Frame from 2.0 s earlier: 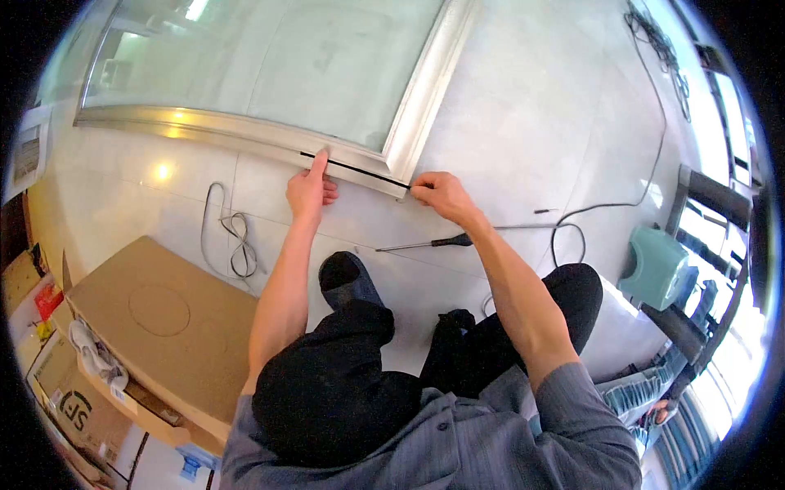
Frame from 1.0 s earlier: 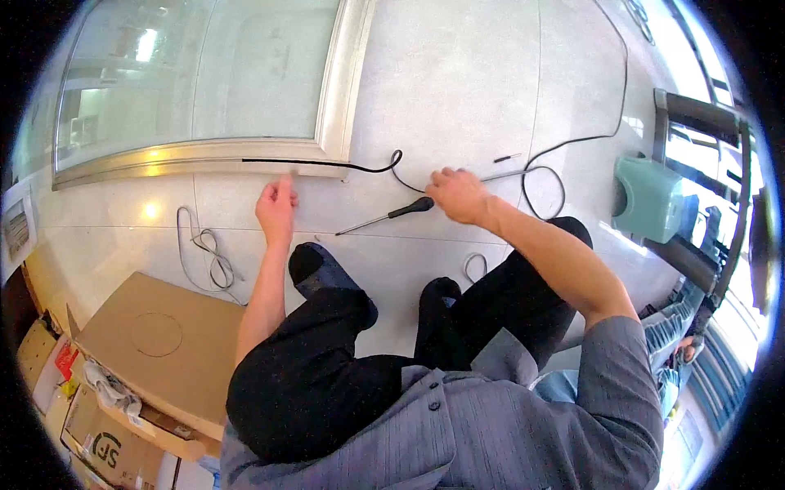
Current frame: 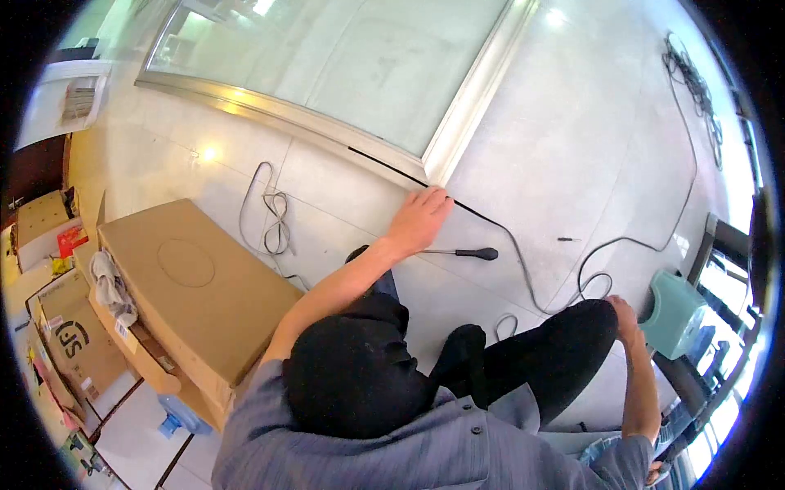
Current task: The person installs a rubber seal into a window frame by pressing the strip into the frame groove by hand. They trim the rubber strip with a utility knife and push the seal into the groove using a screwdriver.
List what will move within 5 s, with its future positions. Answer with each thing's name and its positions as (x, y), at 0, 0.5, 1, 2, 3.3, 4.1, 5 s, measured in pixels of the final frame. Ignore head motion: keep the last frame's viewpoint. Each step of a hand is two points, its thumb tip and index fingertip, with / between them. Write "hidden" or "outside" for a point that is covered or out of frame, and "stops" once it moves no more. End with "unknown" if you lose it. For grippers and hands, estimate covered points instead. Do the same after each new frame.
long black rubber seal strip: (503, 229) (500, 232) (550, 269) stops
left hand: (441, 217)/(450, 199) (414, 211)/(408, 175) (373, 230)/(362, 216) unknown
right hand: (605, 314)/(608, 306) (607, 266)/(600, 270) (591, 309)/(594, 293) unknown

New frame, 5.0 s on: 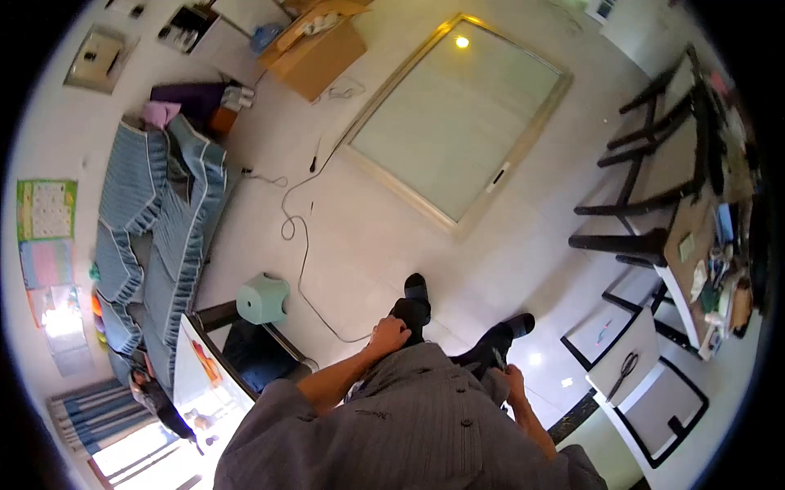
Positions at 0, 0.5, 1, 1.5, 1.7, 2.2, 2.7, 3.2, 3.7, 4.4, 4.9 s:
long black rubber seal strip: (304, 251) (304, 251) (304, 251) (304, 251) (304, 251) (304, 251) (304, 251) (351, 121) stops
utility knife: (499, 360) (383, 255) (303, 159) (282, 116) (266, 109) (295, 111) (350, 120) stops
left hand: (408, 333)/(403, 328) (340, 304)/(341, 299) (269, 208)/(270, 209) (226, 118)/(230, 120) (224, 103)/(228, 107) (252, 90)/(252, 93) (351, 101)/(352, 100) (363, 105)/(364, 102) stops
right hand: (492, 371)/(500, 372) (384, 275)/(387, 274) (301, 160)/(309, 169) (282, 115)/(281, 126) (262, 109)/(261, 115) (291, 111)/(295, 115) (350, 120)/(349, 126) stops

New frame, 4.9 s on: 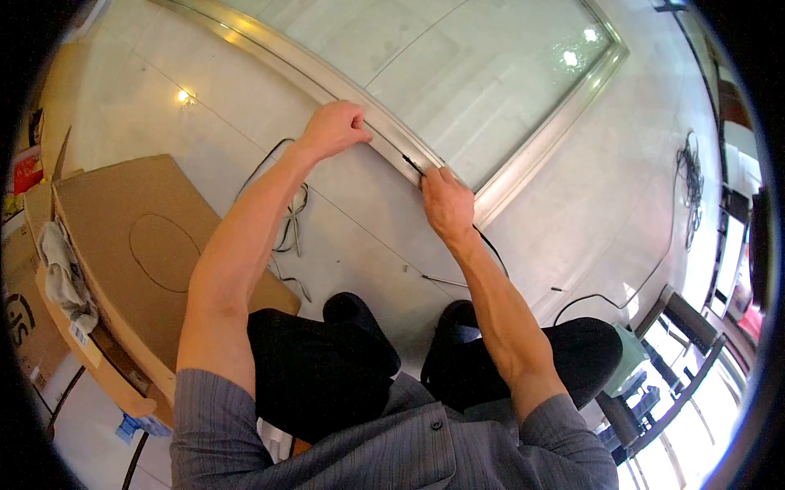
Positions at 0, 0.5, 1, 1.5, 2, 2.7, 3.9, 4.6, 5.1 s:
long black rubber seal strip: (413, 164) (406, 161) (402, 160) (360, 127) (290, 86) (275, 93) (507, 260) (551, 273) (560, 259)
utility knife: (422, 174) (417, 166) (415, 165) (381, 133) (332, 93) (243, 32) (522, 301) (589, 297) (611, 267)
left hand: (368, 136)/(351, 129) (364, 136)/(351, 130) (362, 136)/(352, 130) (302, 101)/(294, 104) (252, 101)/(248, 120) (251, 99)/(246, 117) (393, 124)/(373, 121) (499, 259)/(499, 259) (500, 259)/(499, 255)
right hand: (429, 180)/(433, 182) (428, 175)/(433, 178) (421, 172)/(428, 175) (389, 139)/(394, 141) (343, 98)/(346, 98) (248, 33)/(255, 33) (514, 298)/(520, 297) (589, 289)/(574, 301) (608, 259)/(602, 275)

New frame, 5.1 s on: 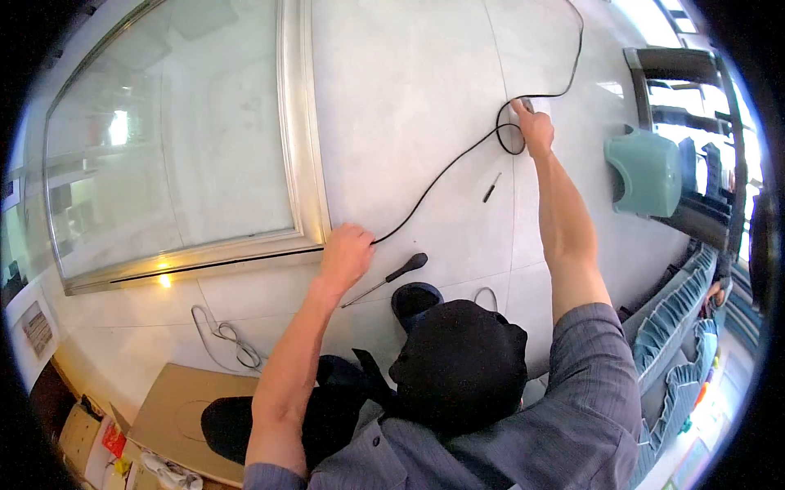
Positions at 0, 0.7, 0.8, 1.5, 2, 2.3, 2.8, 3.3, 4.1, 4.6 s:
long black rubber seal strip: (442, 174) (530, 189) (535, 209) (442, 213) (360, 265) outside stops
utility knife: (527, 105) hidden hidden hidden (527, 244) (513, 398) hidden hidden hidden hidden
left hand: (372, 245)/(369, 243) (374, 246)/(367, 244) (374, 248)/(368, 245) (371, 246)/(366, 246) (296, 365)/(293, 354) outside outside outside unknown
right hand: (514, 104)/(530, 122) (708, 131)/(706, 133) (746, 168)/(744, 169) unknown

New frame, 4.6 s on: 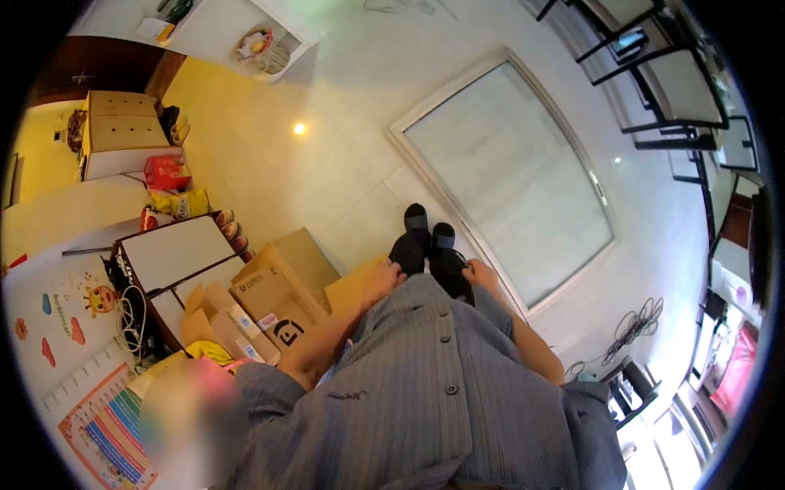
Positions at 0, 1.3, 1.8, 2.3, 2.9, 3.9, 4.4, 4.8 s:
long black rubber seal strip: (635, 326) (635, 326) (635, 326) (497, 273) (498, 273) (494, 265) (487, 253) (478, 242)
utility knife: (465, 262) (432, 218) (462, 233) (467, 230) (467, 230) hidden hidden hidden
left hand: (403, 274)/(397, 270) (369, 152)/(363, 148) (426, 178)/(428, 174) (404, 199)/(402, 196) (401, 201)/(399, 198) stops
right hand: (463, 268)/(469, 261) (430, 222)/(430, 227) (461, 236)/(462, 239) (467, 235)/(468, 235) (469, 236)/(469, 236) (467, 230)/(466, 229) (458, 217)/(458, 215) (450, 204)/(449, 203)

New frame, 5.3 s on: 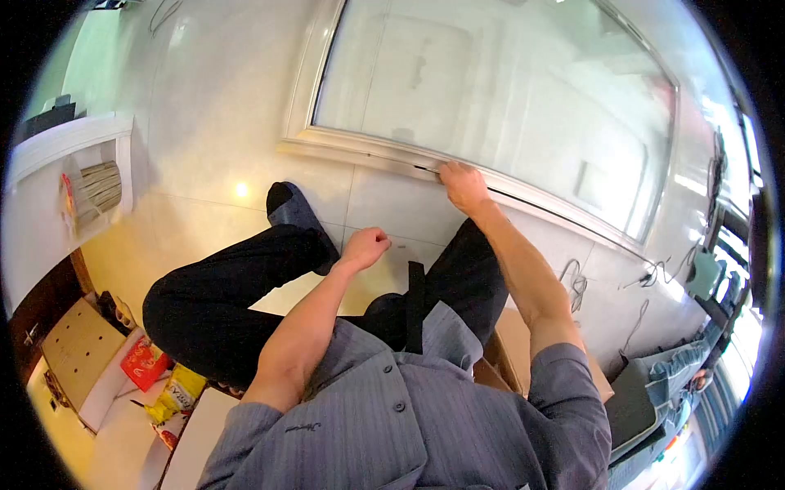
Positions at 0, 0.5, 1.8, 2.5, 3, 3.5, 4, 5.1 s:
long black rubber seal strip: (552, 214) (419, 164) (401, 171) (343, 164) (255, 162) (232, 160) (506, 169) (506, 169)
utility knife: hidden hidden hidden hidden hidden hidden (515, 240) outside
left hand: (389, 242)/(384, 240) (382, 241)/(378, 238) (380, 233)/(378, 232) (380, 230)/(377, 230) (372, 225)/(373, 227) (373, 221)/(375, 223) (421, 233)/(418, 230) outside
right hand: (450, 178)/(447, 174) (354, 155)/(353, 151) (386, 159)/(387, 158) (356, 156)/(354, 153) (315, 147)/(313, 144) (305, 148)/(305, 144) (509, 249)/(517, 248) outside

